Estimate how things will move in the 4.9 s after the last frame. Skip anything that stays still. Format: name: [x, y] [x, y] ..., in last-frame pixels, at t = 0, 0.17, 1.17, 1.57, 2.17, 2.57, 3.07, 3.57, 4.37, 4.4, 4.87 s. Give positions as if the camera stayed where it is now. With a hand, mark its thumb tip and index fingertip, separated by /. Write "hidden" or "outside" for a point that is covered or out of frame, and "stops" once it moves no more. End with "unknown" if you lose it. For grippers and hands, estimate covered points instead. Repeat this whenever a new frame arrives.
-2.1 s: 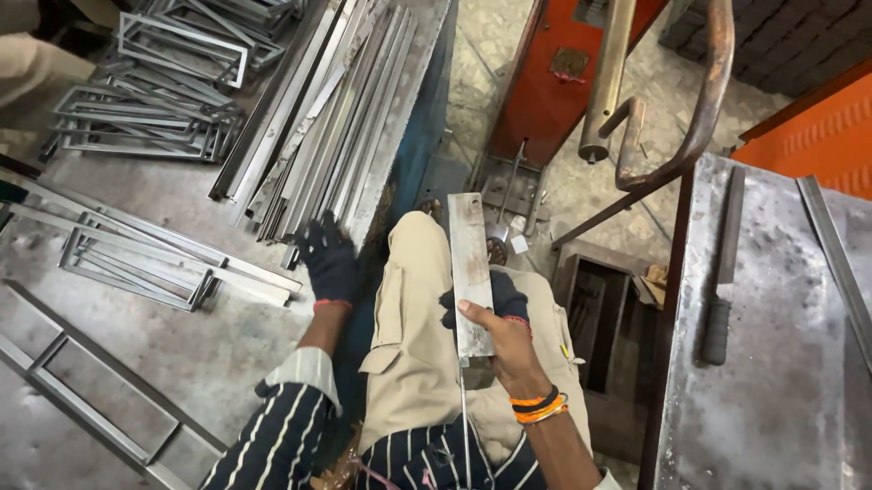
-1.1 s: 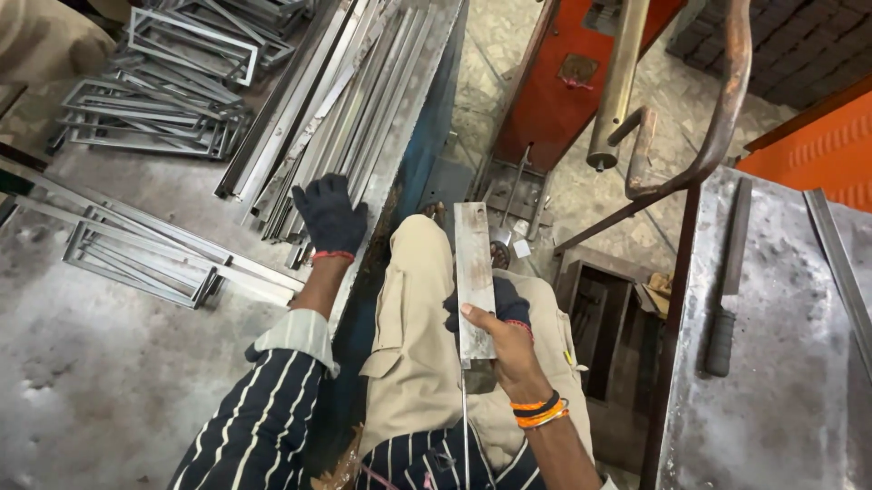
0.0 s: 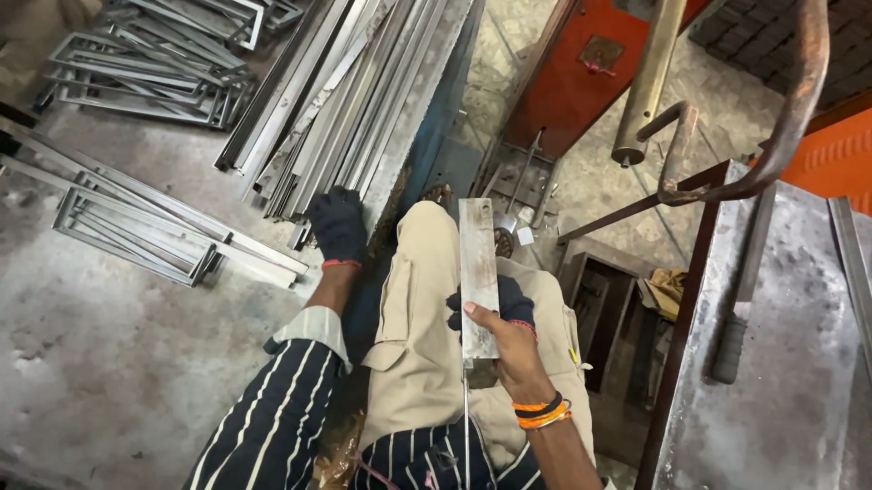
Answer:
flat steel guide plate: [478, 278] [479, 279] [479, 281] [489, 274] [508, 209] [551, 162] [468, 214] [388, 233] [397, 256] [400, 252] [430, 243]
long steel angle strip: hidden hidden [382, 122] [411, 137] [493, 139] [537, 170] [455, 209] [383, 245] [401, 280] [406, 278] [429, 264]
rectangular steel frame with long rail: hidden hidden hidden hidden [158, 317] [158, 317] [158, 317] [158, 317] [172, 302] [172, 298] [166, 211]
left hand: [355, 208]/[352, 201] [363, 225]/[351, 216] [356, 226]/[349, 222] [393, 196]/[410, 208] [489, 216]/[490, 215] [515, 301]/[509, 305] [444, 167]/[462, 170] [350, 185]/[382, 198] [203, 270]/[211, 264] [202, 270]/[208, 262] [177, 175]/[154, 157]
right hand: [470, 311]/[461, 302] [470, 310]/[465, 294] [471, 312]/[466, 296] [483, 307]/[476, 298] [503, 239]/[512, 238] [539, 197]/[532, 203] [461, 252]/[472, 259] [437, 288]/[408, 317] [445, 299]/[415, 327] [448, 298]/[419, 326] [471, 294]/[435, 317]

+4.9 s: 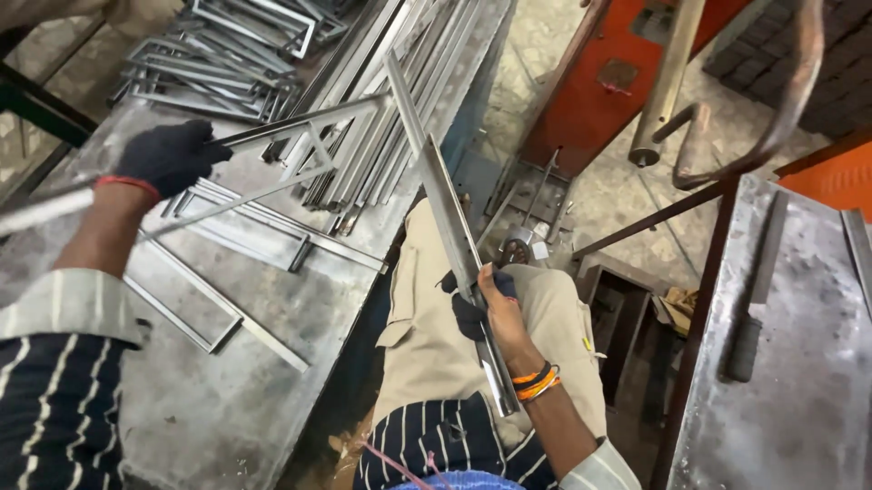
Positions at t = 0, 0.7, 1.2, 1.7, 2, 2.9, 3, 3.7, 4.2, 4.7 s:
flat steel guide plate: [452, 218] [504, 200] [594, 221] [680, 252] [691, 238] [712, 209] [710, 202] [739, 152] [747, 147] [655, 288]
long steel angle strip: [451, 237] [517, 217] [634, 257] [725, 290] [749, 261] [778, 216] [777, 211] [780, 152] [784, 151] [734, 318]
rectangular steel frame with long rail: [234, 163] [502, 167] [734, 259] [868, 288] [868, 234] outside outside outside [855, 99] [813, 307]
left hand: [228, 151]/[209, 135] [443, 149]/[429, 105] [525, 192]/[514, 138] [624, 202]/[624, 149] [638, 182]/[640, 131] [646, 194]/[648, 191] [639, 193]/[642, 186] [656, 138]/[662, 130] [662, 132]/[664, 124] [569, 292]/[579, 264]
right hand: [488, 265]/[453, 287] [515, 274]/[493, 280] [597, 304]/[569, 283] [652, 342]/[605, 341] [664, 321]/[623, 318] [686, 271]/[639, 273] [690, 261]/[629, 276] [715, 203]/[687, 201] [715, 208]/[680, 214] [596, 376]/[586, 348]

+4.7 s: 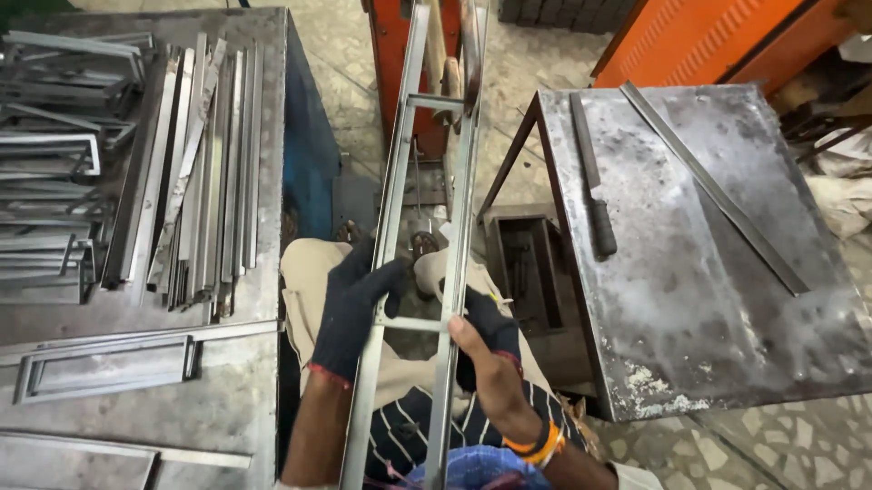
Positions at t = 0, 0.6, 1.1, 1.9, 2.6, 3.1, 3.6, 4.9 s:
flat steel guide plate: [467, 225] [470, 211] [383, 178] [273, 339] [289, 300] [349, 247] [363, 249] [359, 148]
long steel angle strip: [459, 231] [455, 260] [334, 227] [83, 415] outside outside stops
rectangular steel frame with long rail: [417, 211] [418, 222] [300, 208] [29, 453] outside outside stops
long steel angle strip: hidden hidden hidden hidden hidden [215, 167] [221, 192] [351, 171]
left hand: [397, 265]/[399, 237] [401, 246]/[392, 207] [329, 243]/[313, 210] [121, 428]/[117, 437] outside [224, 266]/[227, 266] [233, 308]/[235, 309] [373, 295]/[375, 284]
right hand: [454, 322]/[445, 302] [466, 295]/[451, 278] [387, 249]/[386, 256] [303, 353]/[328, 375] [316, 318]/[310, 324] [356, 281]/[352, 262] [366, 285]/[364, 265] [364, 185]/[363, 182]

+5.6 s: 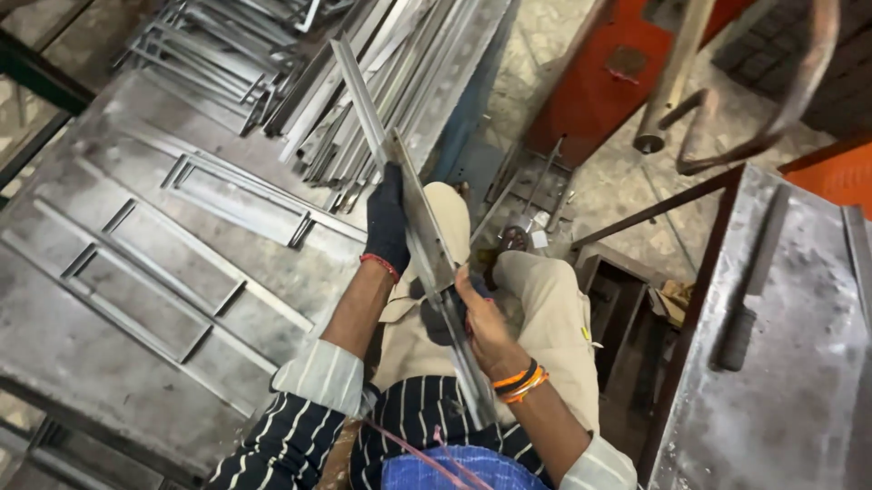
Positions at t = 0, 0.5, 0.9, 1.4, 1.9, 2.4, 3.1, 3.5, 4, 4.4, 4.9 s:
flat steel guide plate: [422, 218] [487, 209] [486, 217] [489, 224] [495, 213] [509, 194] [620, 217] [688, 230] [689, 243] [719, 192] [772, 145]
long steel angle strip: [416, 234] [484, 235] [483, 240] [491, 245] [508, 232] [526, 214] [648, 253] [738, 260] [743, 259] [841, 196] outside
rectangular steel frame with long rail: hidden [213, 179] [213, 179] [198, 188] [266, 83] [491, 158] [834, 241] outside outside outside outside
left hand: [388, 169]/[412, 178] [353, 210]/[340, 209] [373, 236]/[369, 221] [232, 211]/[242, 210] [232, 35]/[233, 34] [435, 66]/[424, 17] [563, 184]/[561, 152] [627, 238]/[629, 180] [633, 238]/[636, 175] [664, 180]/[669, 173] [697, 121]/[699, 118]
right hand: [463, 274]/[438, 301] [523, 260]/[488, 277] [525, 270]/[504, 275] [528, 277]/[508, 274] [531, 268]/[508, 282] [527, 284]/[489, 283] [603, 318]/[558, 315] [649, 324]/[600, 319] [650, 327]/[610, 335] [679, 279]/[625, 275] [742, 198]/[708, 195]

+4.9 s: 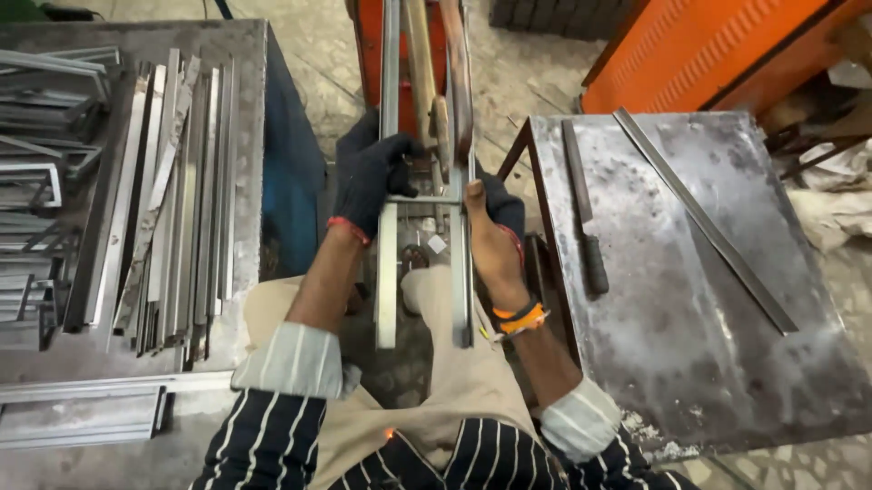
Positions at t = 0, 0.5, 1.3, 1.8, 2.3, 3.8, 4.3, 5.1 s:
flat steel guide plate: [471, 129] [466, 214] [391, 270] outside [235, 334] [313, 257] [327, 193] [189, 366]
long steel angle strip: [461, 136] [456, 234] [368, 297] outside outside outside stops
rectangular steel frame with long rail: [416, 98] [414, 204] [314, 296] outside outside outside stops
long steel angle strip: hidden hidden hidden hidden hidden [255, 213] [301, 204] [213, 378]
left hand: [408, 137]/[411, 131] [401, 233]/[400, 212] [333, 321]/[331, 296] outside outside [294, 274]/[286, 265] [314, 311]/[311, 287] [146, 339]/[189, 322]
right hand: [473, 187]/[461, 188] [469, 312]/[459, 292] [416, 354]/[379, 333] outside [265, 373]/[252, 351] [315, 282]/[337, 283] [358, 271]/[349, 246] [262, 386]/[251, 386]

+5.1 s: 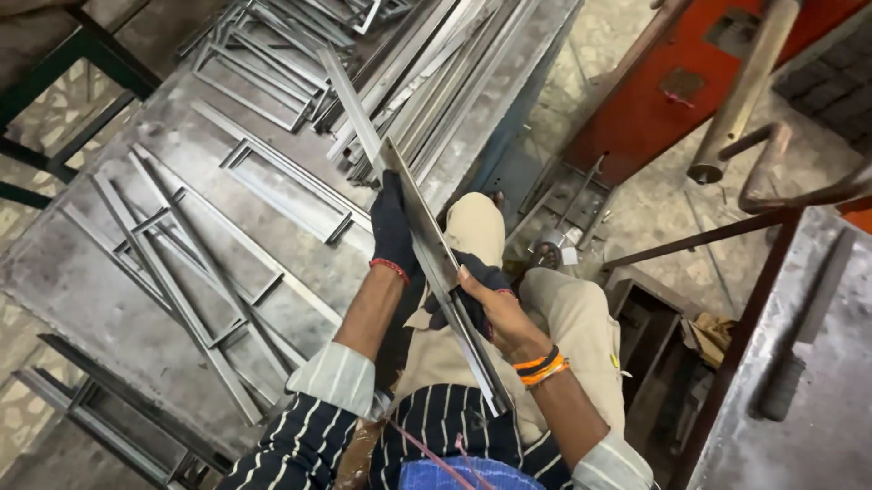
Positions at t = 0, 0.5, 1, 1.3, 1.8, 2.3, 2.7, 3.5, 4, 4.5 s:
flat steel guide plate: [420, 218] [501, 220] [543, 228] [540, 220] [632, 248] [759, 296] [769, 282] [788, 259] [830, 209] [721, 305]
long steel angle strip: [416, 238] [501, 247] [535, 247] [528, 238] [612, 269] [731, 308] [744, 294] [771, 259] [802, 206] [707, 312]
rectangular steel frame with long rail: [289, 188] [294, 188] [316, 126] [435, 124] [582, 225] [719, 255] [727, 232] [785, 202] [825, 151] [708, 263]
left hand: [388, 175]/[413, 184] [330, 187]/[333, 177] [309, 98]/[307, 89] [441, 56]/outside [584, 155]/[583, 96] [746, 192]/[759, 124] [749, 174]/[762, 104] [716, 224]/[726, 198] [753, 170]/[770, 139] [660, 280]/[671, 235]
right hand: [462, 273]/[444, 266] [542, 279]/[496, 298] [575, 293]/[556, 286] [554, 290]/[531, 301] [619, 338]/[591, 319] [699, 384]/[665, 398] [717, 359]/[674, 337] [751, 320]/[707, 301] [803, 249]/[755, 254] [662, 378]/[645, 358]

